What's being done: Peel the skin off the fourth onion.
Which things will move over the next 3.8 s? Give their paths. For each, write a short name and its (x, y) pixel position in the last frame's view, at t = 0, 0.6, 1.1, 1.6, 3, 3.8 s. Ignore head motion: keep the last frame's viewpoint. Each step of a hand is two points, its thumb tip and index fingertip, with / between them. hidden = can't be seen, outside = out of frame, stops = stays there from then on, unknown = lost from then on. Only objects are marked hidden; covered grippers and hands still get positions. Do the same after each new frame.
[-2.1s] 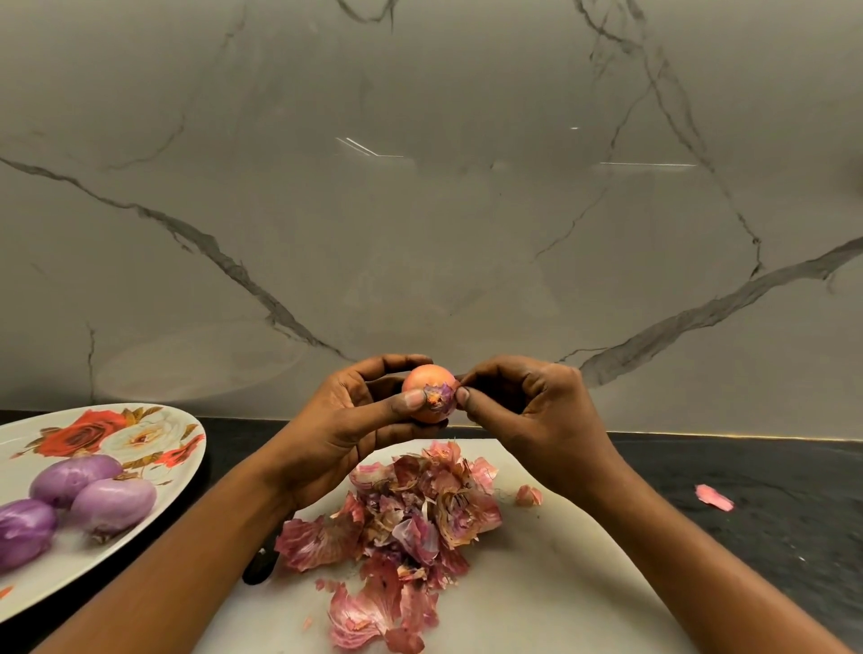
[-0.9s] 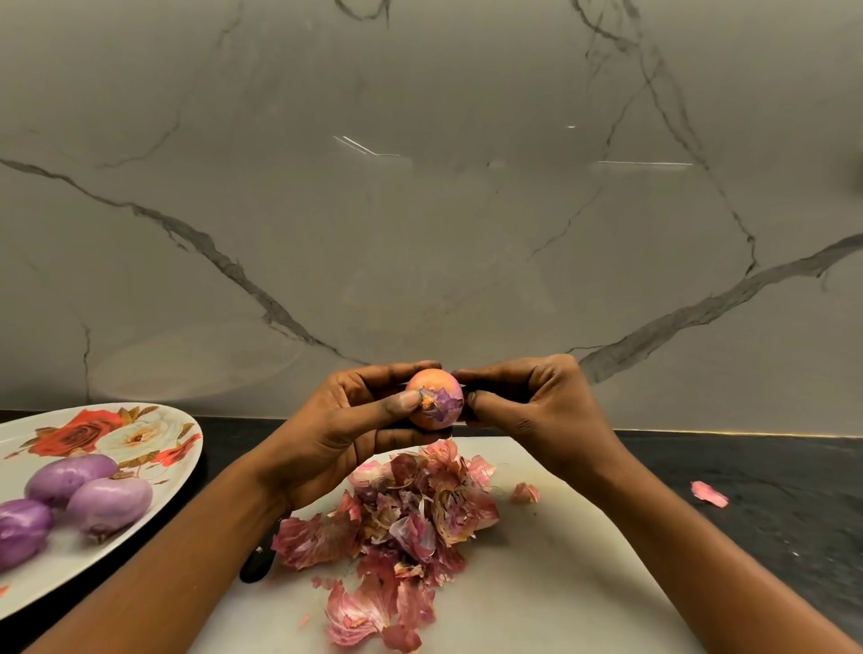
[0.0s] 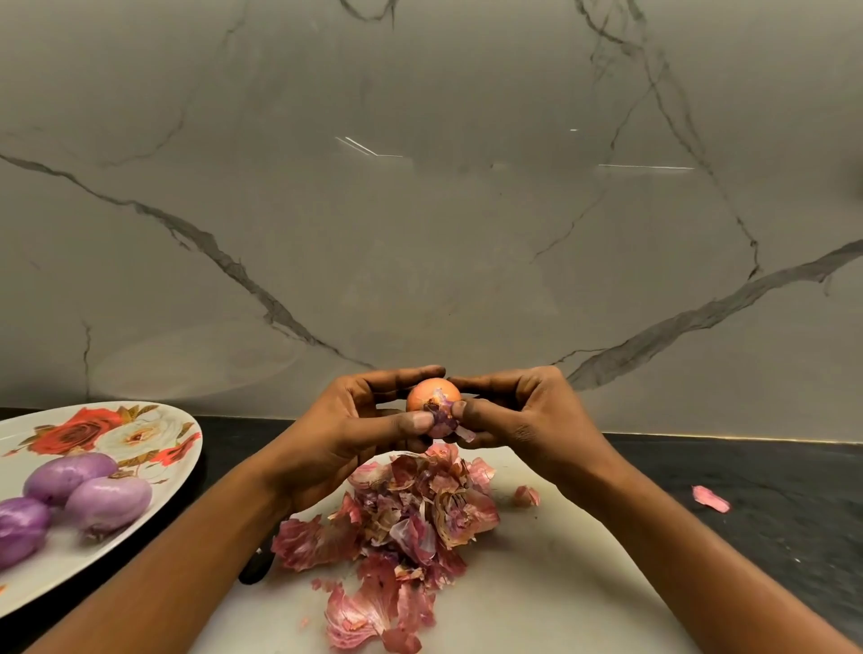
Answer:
small red onion: (434, 406) (436, 405) (435, 405) (436, 404) (427, 388) (418, 377)
left hand: (429, 429)/(443, 377) (423, 417)/(439, 372) (420, 418)/(439, 374) (418, 415)/(438, 374) (417, 402)/(427, 359) (413, 390)/(421, 337)
right hand: (462, 410)/(452, 381) (468, 392)/(454, 379) (460, 410)/(452, 377) (469, 401)/(453, 381) (471, 407)/(466, 393) (468, 417)/(465, 403)

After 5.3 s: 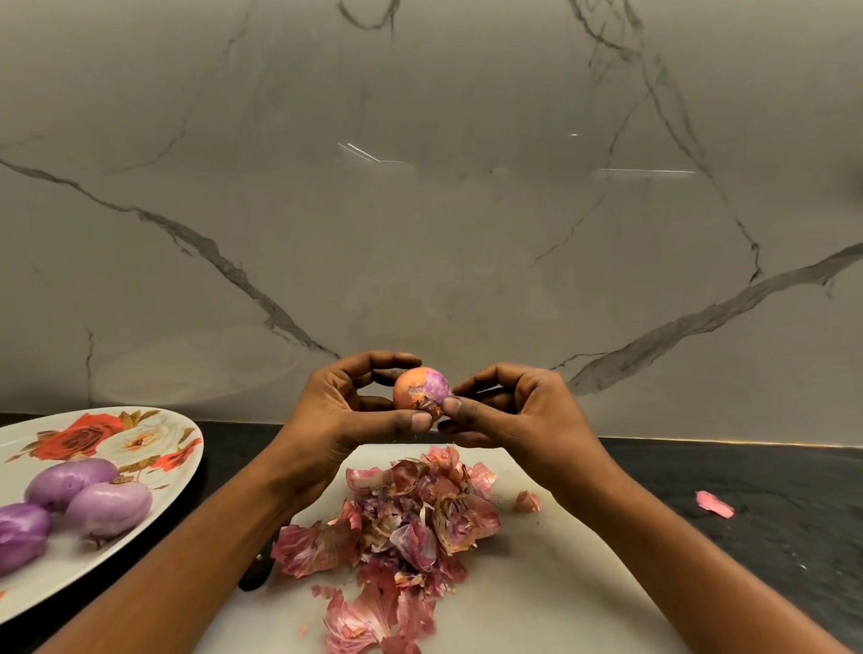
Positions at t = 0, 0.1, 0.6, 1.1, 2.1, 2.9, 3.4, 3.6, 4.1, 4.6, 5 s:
small red onion: (422, 394) (420, 393) (422, 386) (426, 403) (430, 410) (432, 414) (435, 420) (431, 413) (434, 419) (431, 408) (427, 403)
left hand: (424, 430)/(420, 367) (423, 430)/(420, 365) (425, 423)/(418, 359) (428, 445)/(420, 376) (417, 414)/(438, 376) (417, 418)/(435, 384) (422, 422)/(439, 386) (418, 416)/(435, 381) (421, 422)/(438, 384) (413, 410)/(433, 375) (420, 421)/(426, 373)
right hand: (454, 411)/(455, 395) (455, 411)/(453, 400) (466, 408)/(464, 397) (461, 415)/(458, 417) (467, 399)/(458, 390) (460, 423)/(456, 398) (456, 413)/(453, 404) (456, 421)/(453, 403) (458, 415)/(453, 403) (465, 414)/(455, 393) (460, 408)/(458, 394)

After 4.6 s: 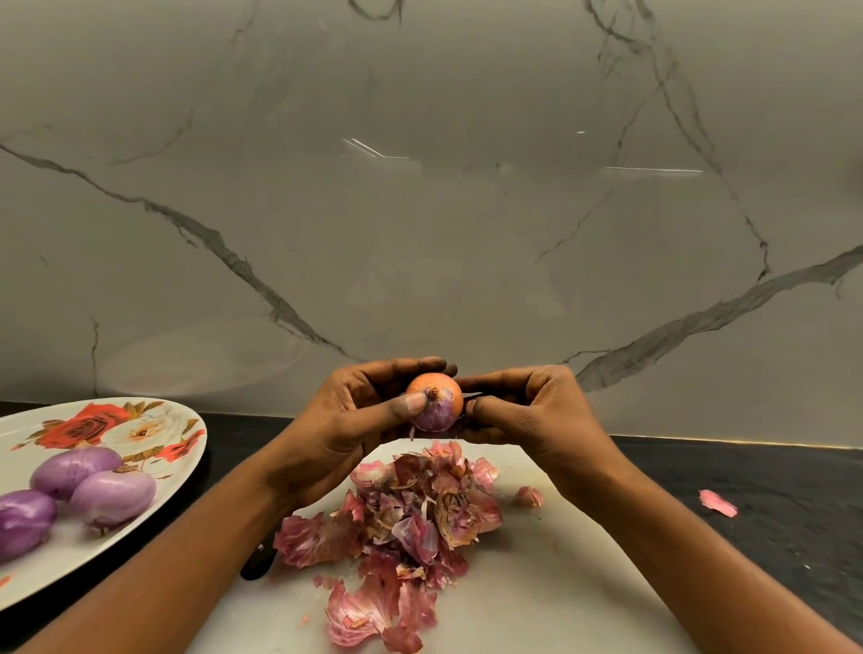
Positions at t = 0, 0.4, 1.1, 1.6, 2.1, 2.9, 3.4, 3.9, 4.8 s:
left hand: (416, 403)/(437, 369) (423, 415)/(429, 367) (413, 395)/(425, 358) (411, 381)/(431, 351) (414, 388)/(432, 371) (416, 398)/(433, 376) (412, 394)/(432, 371) (422, 411)/(445, 385) (414, 397)/(437, 371)
right hand: (468, 408)/(459, 387) (464, 402)/(461, 389) (475, 401)/(472, 399) (480, 393)/(461, 405) (458, 410)/(449, 377) (468, 410)/(451, 385) (468, 416)/(453, 381) (463, 409)/(460, 394) (475, 416)/(458, 389)

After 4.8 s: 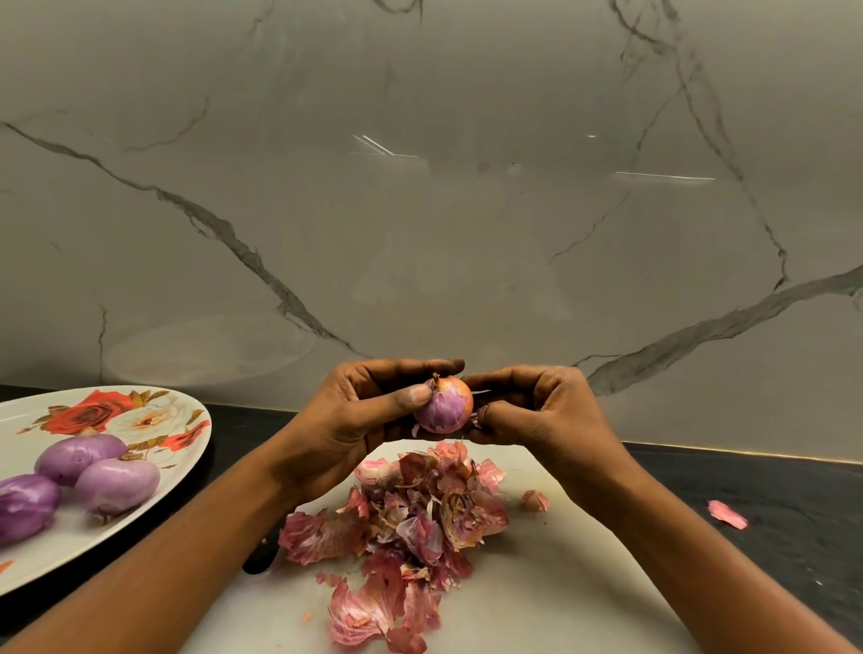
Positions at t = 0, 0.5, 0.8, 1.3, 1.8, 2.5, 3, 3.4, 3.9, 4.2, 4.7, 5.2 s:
small red onion: (444, 405) (445, 412) (444, 412) (439, 402) (433, 388) (443, 418) (442, 416) (440, 401) (443, 399) (440, 397) (437, 388) (441, 398)
left hand: (422, 395)/(446, 370) (429, 409)/(445, 380) (426, 403)/(448, 381) (420, 390)/(440, 368) (413, 379)/(433, 353) (430, 406)/(442, 385) (427, 403)/(440, 385) (425, 391)/(435, 368) (430, 397)/(437, 368) (429, 398)/(434, 364) (416, 382)/(432, 357) (432, 408)/(434, 364)
right hand: (484, 417)/(467, 389) (474, 408)/(461, 392) (483, 417)/(463, 393) (469, 416)/(461, 387) (479, 422)/(482, 411) (462, 421)/(456, 397) (478, 419)/(454, 394) (468, 411)/(465, 387) (459, 426)/(470, 398) (469, 409)/(470, 399) (486, 400)/(487, 395) (471, 404)/(466, 393)

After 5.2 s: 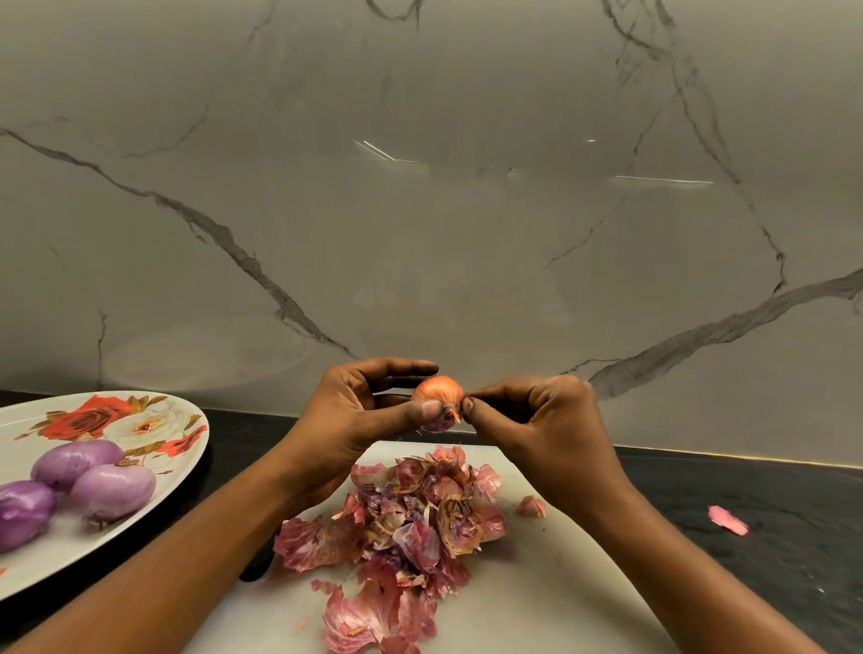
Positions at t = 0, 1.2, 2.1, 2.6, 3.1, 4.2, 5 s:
left hand: (429, 413)/(431, 368) (421, 402)/(444, 380) (417, 391)/(433, 361) (412, 382)/(432, 354) (417, 391)/(433, 362) (429, 421)/(433, 371) (430, 439)/(435, 380)

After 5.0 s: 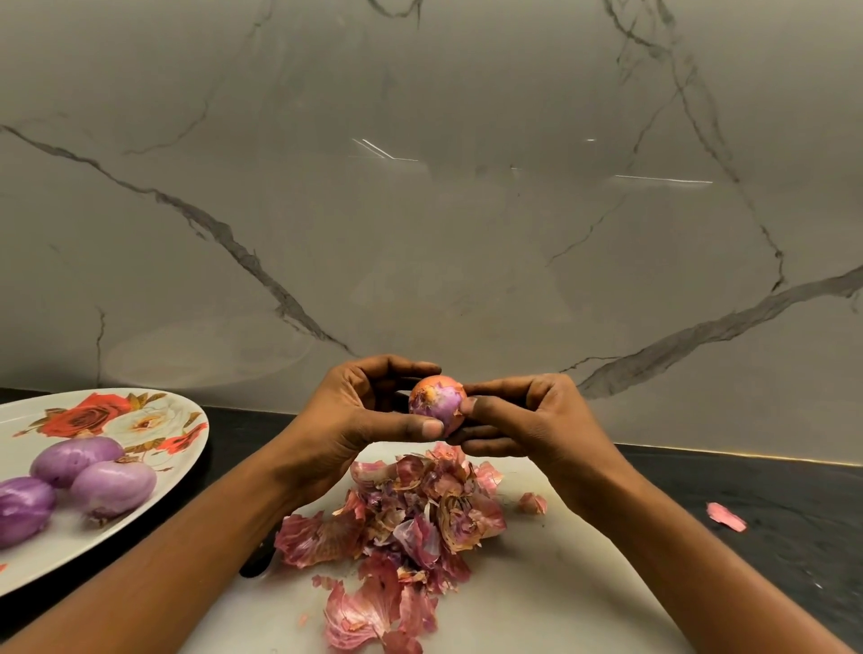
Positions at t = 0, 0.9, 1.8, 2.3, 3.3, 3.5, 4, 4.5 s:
small red onion: (438, 405) (437, 403) (435, 394) (443, 404) (444, 405) (443, 401) (443, 401) (432, 384)
left hand: (430, 435)/(435, 377) (432, 436)/(433, 378) (421, 391)/(441, 370) (427, 402)/(445, 381) (425, 411)/(441, 377) (420, 405)/(439, 374) (422, 408)/(440, 375) (418, 397)/(428, 358)
right hand: (467, 407)/(457, 393) (458, 421)/(455, 390) (471, 403)/(466, 396) (467, 418)/(462, 384) (469, 408)/(464, 385) (479, 408)/(468, 382) stops

